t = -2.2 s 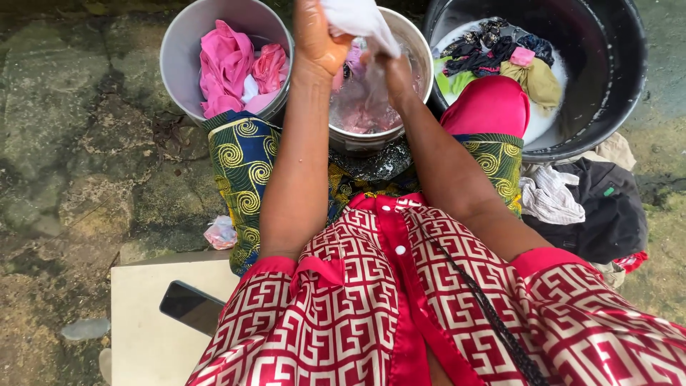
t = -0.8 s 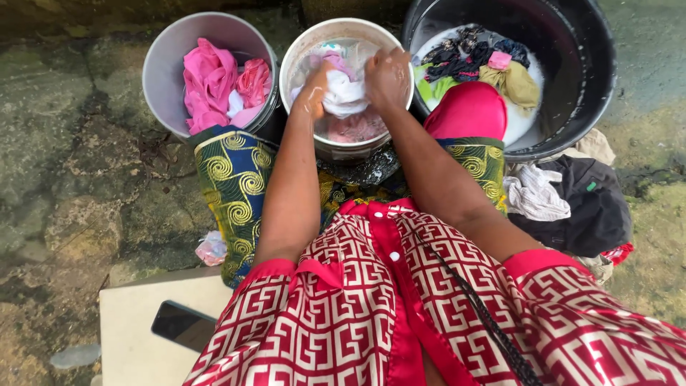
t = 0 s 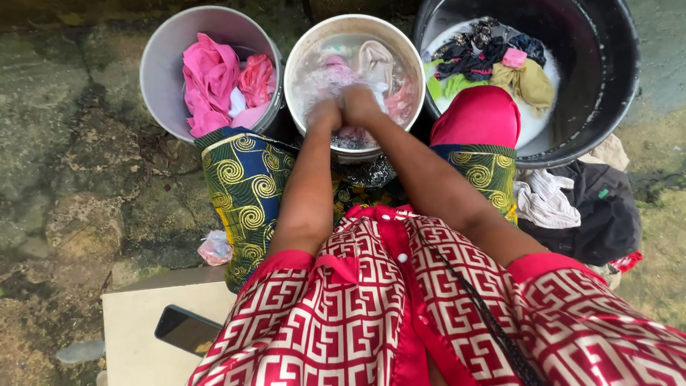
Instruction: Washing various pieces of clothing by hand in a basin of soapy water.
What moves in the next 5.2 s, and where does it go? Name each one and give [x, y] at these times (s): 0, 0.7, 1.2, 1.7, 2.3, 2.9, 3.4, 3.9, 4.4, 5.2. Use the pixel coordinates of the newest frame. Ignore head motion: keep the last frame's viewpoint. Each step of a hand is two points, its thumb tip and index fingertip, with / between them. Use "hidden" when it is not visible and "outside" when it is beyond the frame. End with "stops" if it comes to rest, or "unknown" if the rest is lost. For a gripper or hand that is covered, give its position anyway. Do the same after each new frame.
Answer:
small white cloth: [370, 94] [338, 82] [344, 63] [325, 71] [365, 93] [363, 88] [368, 98] [371, 96] [365, 96] [258, 67]
left hand: [335, 118]/[332, 114] [321, 44]/[314, 59] [321, 56]/[349, 64] [324, 41]/[347, 48] [373, 104]/[377, 100] [370, 90]/[356, 84] [363, 78]/[372, 101] [384, 107]/[377, 98] [374, 91]/[365, 86] [291, 57]/[290, 57]
right hand: [342, 110]/[347, 107] [362, 74]/[371, 70] [355, 38]/[350, 11] [348, 70]/[342, 71] [345, 68]/[351, 58] [356, 64]/[374, 72] [362, 45]/[341, 25] [363, 15]/[366, 50] [367, 22]/[365, 51] [340, 40]/[328, 49]

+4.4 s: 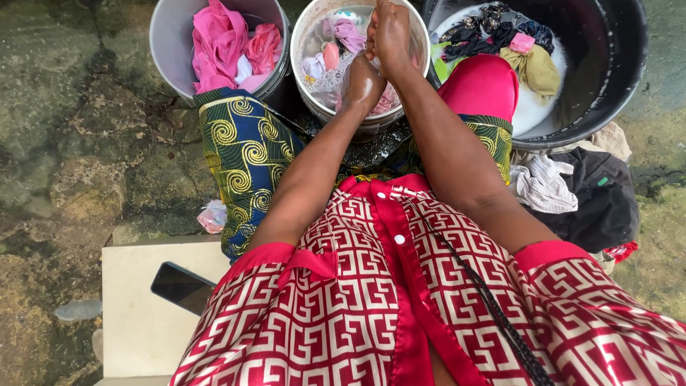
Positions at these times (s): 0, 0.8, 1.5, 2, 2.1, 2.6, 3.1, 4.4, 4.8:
small white cloth: [376, 63] [269, 30] [204, 74] stops
salmon pink garment: [384, 99] [384, 99] [342, 85] [352, 67] [355, 72] [361, 86] [345, 46] [352, 82] [346, 70]
left hand: [385, 66]/[376, 62] [305, 28]/[303, 29] [344, 75]/[338, 82] [334, 31]/[348, 36] [337, 31]/[345, 37] [337, 44]/[359, 59] [339, 42]/[351, 42] [345, 30]/[355, 31] outside/[308, 20]
right hand: outside/[379, 23] [355, 12]/[342, 22] [355, 81]/[355, 81] [314, 48]/[327, 55] [324, 51]/[336, 52] [354, 53]/[348, 52] [326, 54]/[337, 63] [358, 25]/[358, 31] outside

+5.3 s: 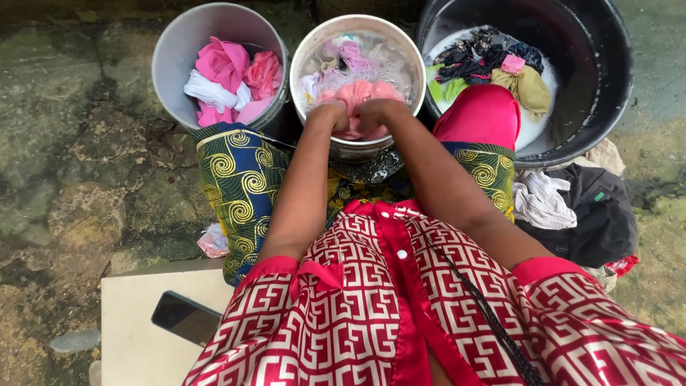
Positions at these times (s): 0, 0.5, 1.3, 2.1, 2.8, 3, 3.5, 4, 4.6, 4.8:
salmon pink garment: [359, 102] [356, 83] [348, 45] [358, 54] [341, 51] [340, 50] [364, 69] [361, 51] [347, 17] [368, 46]
left hand: [339, 127]/[338, 121] [345, 138]/[346, 135] [313, 5]/[328, 8] [368, 87]/[361, 75] [327, 41]/[355, 42] [354, 51]/[361, 46] [379, 94]/[382, 92] [378, 85]/[363, 77] [342, 26]/[363, 50] [350, 40]/[374, 73]
right hand: [363, 128]/[356, 122] [362, 131]/[362, 124] [352, 72]/[348, 67] [386, 0]/[376, 8] [351, 73]/[342, 43] [365, 31]/[373, 24] [358, 64]/[359, 39] [351, 59]/[368, 52] [374, 25]/outside [396, 32]/outside

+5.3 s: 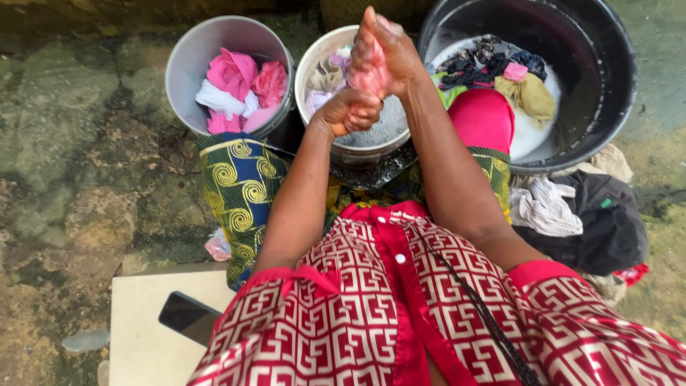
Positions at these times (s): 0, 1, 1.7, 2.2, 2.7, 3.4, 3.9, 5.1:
salmon pink garment: [368, 71] [360, 88] [322, 61] [221, 83] [236, 73] stops
lilac underwear with black waistband: [317, 102] [317, 102] [317, 102] [317, 102] [359, 115] [342, 69] [366, 74] [351, 68]
left hand: [371, 96]/[372, 100] [377, 98]/[369, 97] [344, 73]/[332, 83] [256, 65]/[264, 65] [349, 118]/[343, 114] [346, 60]/[360, 61] [351, 43]/[364, 50] [303, 9]/[310, 16]
right hand: [374, 11]/[371, 39] [369, 37]/[370, 54] [328, 43]/[325, 44] [317, 94]/[311, 83] [370, 126]/[372, 118] [322, 59]/[337, 62] [376, 46]/[380, 56] [407, 15]/[412, 14]

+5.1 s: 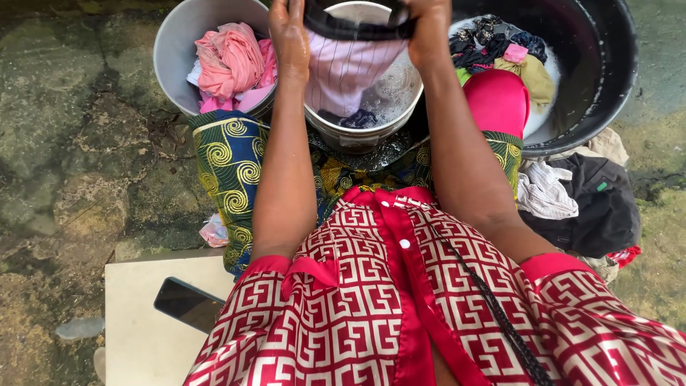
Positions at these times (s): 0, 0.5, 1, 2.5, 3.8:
lilac underwear with black waistband: [352, 56] [349, 110] hidden [342, 57] [359, 105]
left hand: outside [344, 121]/[334, 87] [343, 113]/[342, 111] [332, 40]/[351, 40] [346, 112]/[335, 82]
right hand: outside [355, 130]/[348, 91] [360, 102]/[362, 98] [320, 62]/[342, 57] [355, 111]/[352, 92]

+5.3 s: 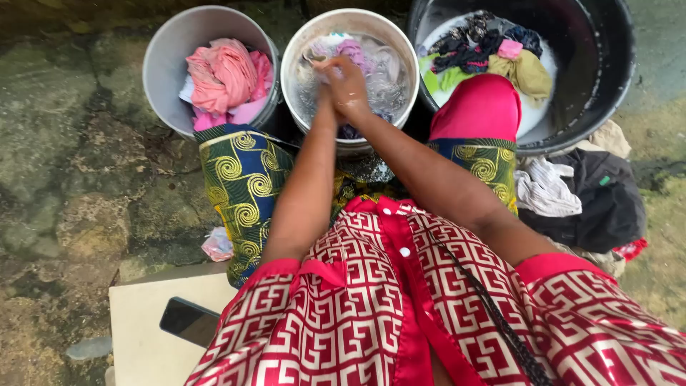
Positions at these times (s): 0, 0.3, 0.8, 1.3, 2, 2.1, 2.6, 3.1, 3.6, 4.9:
lilac underwear with black waistband: [334, 73] [306, 94] [331, 79] [336, 80] [341, 69] [340, 69] [341, 67] [344, 100] [344, 114] [345, 86]
left hand: [333, 67]/[348, 74] [315, 68]/[332, 65] [328, 49]/[344, 58] [316, 38]/[319, 39] [325, 53]/[320, 29] [316, 50]/[307, 17] [290, 28]/[284, 9] [302, 80]/[317, 76] [336, 137]/[338, 128] [344, 43]/[340, 28]
right hand: [329, 67]/[332, 67] [295, 78]/[303, 77] [324, 67]/[334, 58] [331, 66]/[341, 59] [359, 39]/[353, 6] [359, 42]/[351, 19] [358, 42]/[359, 6] [369, 77]/[359, 63] [356, 140]/[351, 125] [335, 59]/[329, 43]

